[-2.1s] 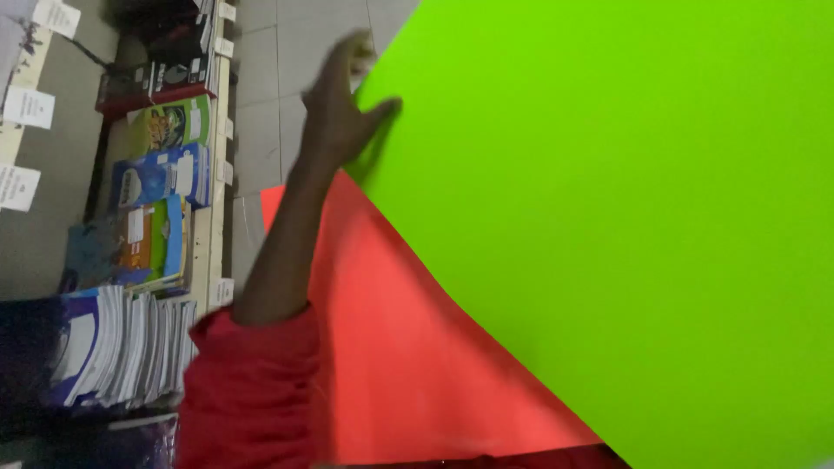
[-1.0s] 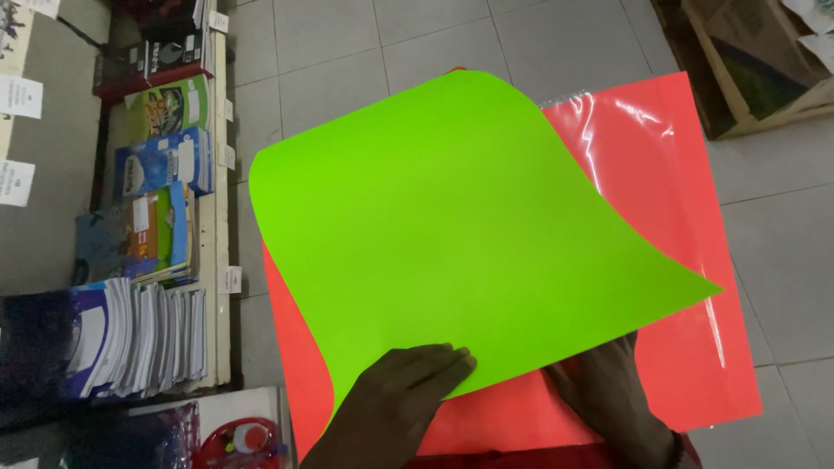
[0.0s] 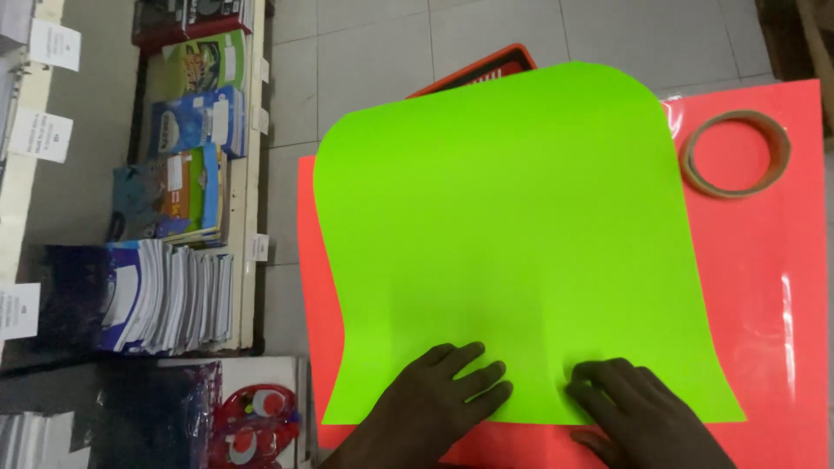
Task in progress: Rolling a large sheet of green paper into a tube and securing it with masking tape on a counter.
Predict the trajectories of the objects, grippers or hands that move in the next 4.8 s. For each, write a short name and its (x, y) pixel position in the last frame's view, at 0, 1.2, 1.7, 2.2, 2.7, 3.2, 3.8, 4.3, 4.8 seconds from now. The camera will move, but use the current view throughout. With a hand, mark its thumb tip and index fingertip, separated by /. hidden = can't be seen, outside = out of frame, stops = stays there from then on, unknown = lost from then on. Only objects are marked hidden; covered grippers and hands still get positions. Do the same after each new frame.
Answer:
large green paper sheet: (515, 254) (514, 218) (517, 213) (519, 212) (502, 215) (492, 215) (480, 219) (477, 215) (473, 212)
left hand: (481, 403)/(503, 390) (438, 333)/(456, 292) (476, 324)/(459, 324) (407, 322)/(418, 326) (389, 353)/(403, 333) (461, 336)/(462, 336) (475, 329)/(477, 341) (467, 324)/(471, 332) (466, 314)/(467, 328)
right hand: (573, 427)/(574, 388) (552, 349)/(536, 309) (552, 356)/(571, 325) (583, 351)/(600, 332) (608, 343)/(632, 337) (533, 366)/(549, 341) (532, 340)/(533, 345) (531, 321)/(532, 335) (537, 322)/(537, 330)

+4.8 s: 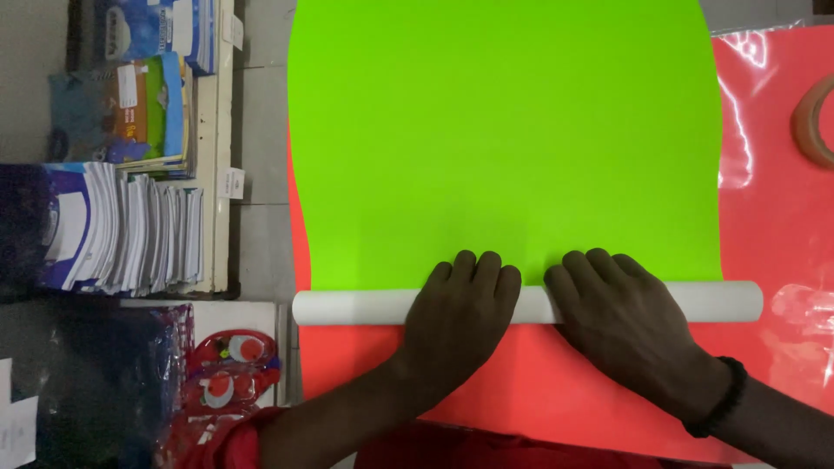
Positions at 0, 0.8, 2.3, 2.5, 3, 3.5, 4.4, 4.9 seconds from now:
large green paper sheet: (511, 156) (493, 154) (490, 147) (473, 146) (507, 154) (495, 154) (487, 149) (492, 148)
masking tape roll: (818, 121) (818, 121) (818, 121) (818, 121) (818, 121) (818, 121) (774, 108) (769, 107)
left hand: (493, 276)/(494, 291) (494, 264)/(496, 278) (466, 282)/(474, 294) (486, 292)/(491, 296) (492, 274)/(489, 280) (505, 290)/(493, 284) (500, 324)/(489, 285) (498, 307)/(491, 294)
right hand: (570, 288)/(570, 297) (550, 286)/(557, 288) (826, 300)/(738, 226) (638, 300)/(654, 256) (564, 290)/(556, 273) (550, 311)/(561, 282) (767, 139)/(774, 130) (559, 317)/(562, 293)

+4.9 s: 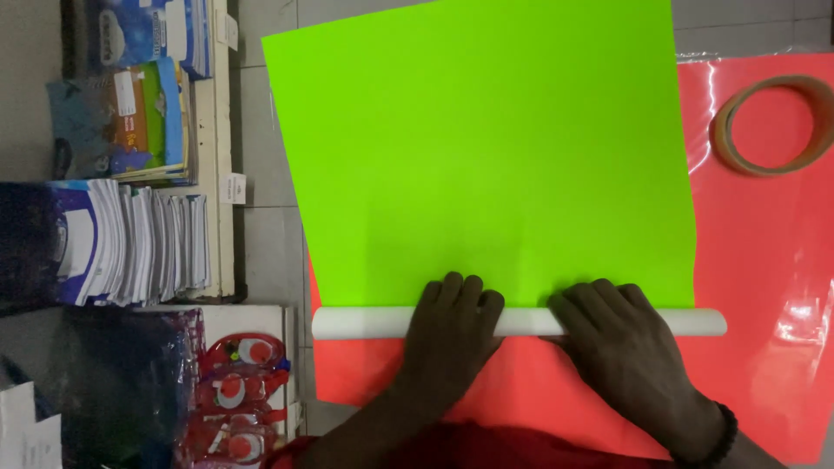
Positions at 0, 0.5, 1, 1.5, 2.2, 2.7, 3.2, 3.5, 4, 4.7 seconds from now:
large green paper sheet: (489, 167) (488, 173) (469, 180) (517, 187) (517, 190) (496, 191) (499, 200) (507, 189) (513, 201) (505, 203)
masking tape roll: (775, 125) (775, 125) (775, 125) (775, 125) (775, 125) (775, 125) (800, 183) (687, 294) (561, 299) (568, 332)
left hand: (494, 324)/(487, 314) (494, 308)/(491, 311) (483, 324)/(477, 317) (499, 321)/(502, 332) (482, 337)/(477, 345) (481, 319)/(482, 331) (486, 323)/(487, 335) (510, 351)/(492, 327) (544, 386)/(525, 256) (551, 383)/(560, 282)
right hand: (554, 335)/(556, 313) (545, 324)/(563, 309) (692, 311)/(677, 258) (738, 366)/(740, 312) (699, 262)/(719, 252) (811, 223)/(793, 213) (810, 205)/(799, 199) (766, 329)/(710, 283) (582, 323)/(560, 269) (540, 335)/(513, 308)

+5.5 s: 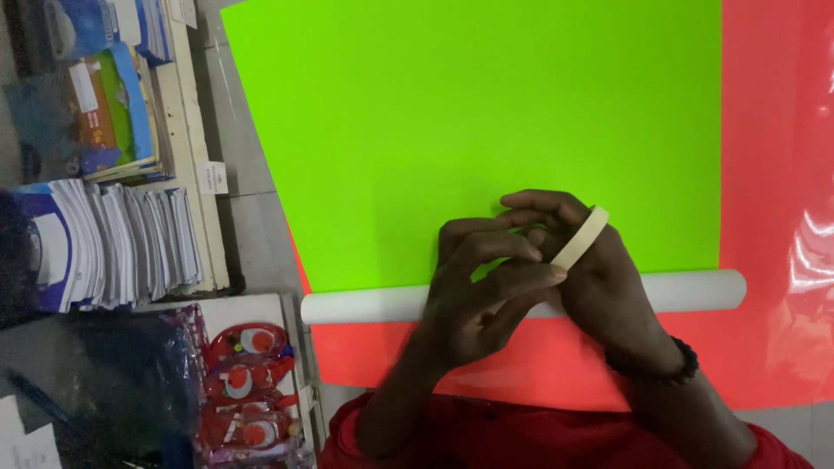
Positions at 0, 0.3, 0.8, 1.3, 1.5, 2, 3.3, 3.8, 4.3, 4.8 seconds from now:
large green paper sheet: (493, 150) (489, 156) (489, 158) (488, 161) (488, 161) (486, 162) (483, 167) (482, 168) (473, 174) (463, 171)
left hand: (546, 280)/(557, 272) (533, 277)/(549, 279) (530, 270)/(541, 268) (530, 271)/(536, 265) (523, 267)/(543, 260) (523, 272)/(537, 270) (529, 270)/(535, 261) (526, 266)/(529, 269) (541, 282)/(541, 269) (554, 277)/(538, 276)
right hand: (525, 240)/(508, 206) (530, 229)/(509, 209) (538, 245)/(508, 209) (530, 240)/(510, 206) (539, 247)/(510, 208) (530, 242)/(509, 208) (523, 257)/(506, 212) (524, 234)/(511, 207) (530, 262)/(517, 210) (529, 254)/(523, 209)

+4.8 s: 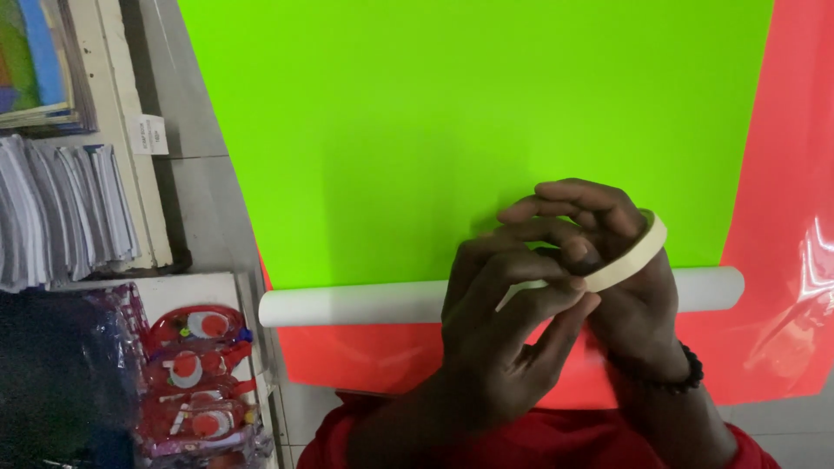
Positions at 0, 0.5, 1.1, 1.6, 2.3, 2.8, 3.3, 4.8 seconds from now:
masking tape roll: (620, 255) (621, 256) (619, 258) (616, 251) (616, 246) (608, 240) (611, 250) (614, 263)
left hand: (591, 285)/(579, 286) (581, 279)/(565, 292) (575, 285)/(572, 283) (569, 280)/(580, 283) (565, 284)/(583, 281) (553, 279)/(569, 285) (568, 281)/(562, 278) (552, 286)/(550, 285)
right hand: (558, 255)/(546, 199) (556, 235)/(542, 199) (558, 234)/(541, 199) (563, 237)/(537, 197) (559, 231)/(533, 194) (554, 227)/(531, 195) (552, 231)/(539, 196) (564, 236)/(553, 195)

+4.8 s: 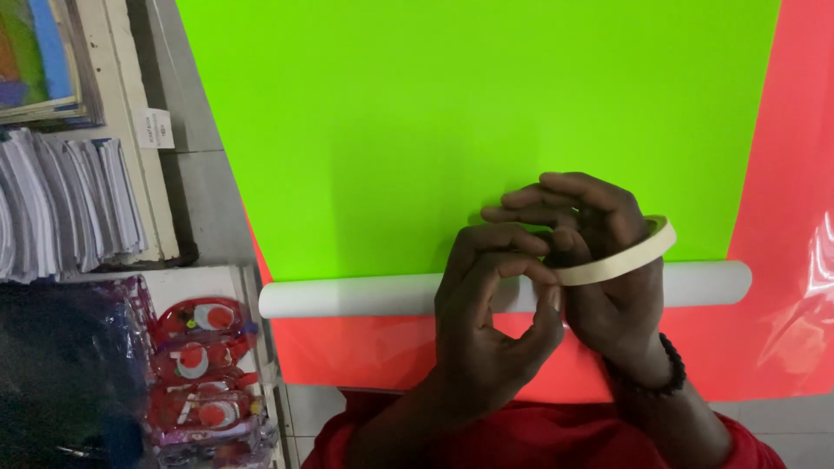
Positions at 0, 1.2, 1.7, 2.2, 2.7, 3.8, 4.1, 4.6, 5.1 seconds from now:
large green paper sheet: (490, 146) (489, 146) (489, 145) (495, 143) (496, 145) (493, 130) (511, 107) (520, 108) (505, 101)
masking tape roll: (612, 257) (614, 264) (614, 270) (620, 282) (622, 279) (642, 269) (655, 284) (654, 252) (634, 241)
left hand: (549, 280)/(546, 278) (551, 283)/(544, 284) (547, 293)/(541, 291) (549, 299)/(541, 297) (543, 302)/(542, 297) (593, 315)/(576, 285) (575, 290)/(587, 292) (570, 274)/(589, 281) (578, 271)/(593, 272)
right hand: (562, 229)/(551, 187) (558, 232)/(555, 192) (557, 244)/(553, 196) (567, 252)/(559, 202) (569, 250)/(560, 197) (594, 248)/(570, 175) (607, 259)/(550, 174) (588, 199)/(586, 97) (644, 142)/(582, 40)

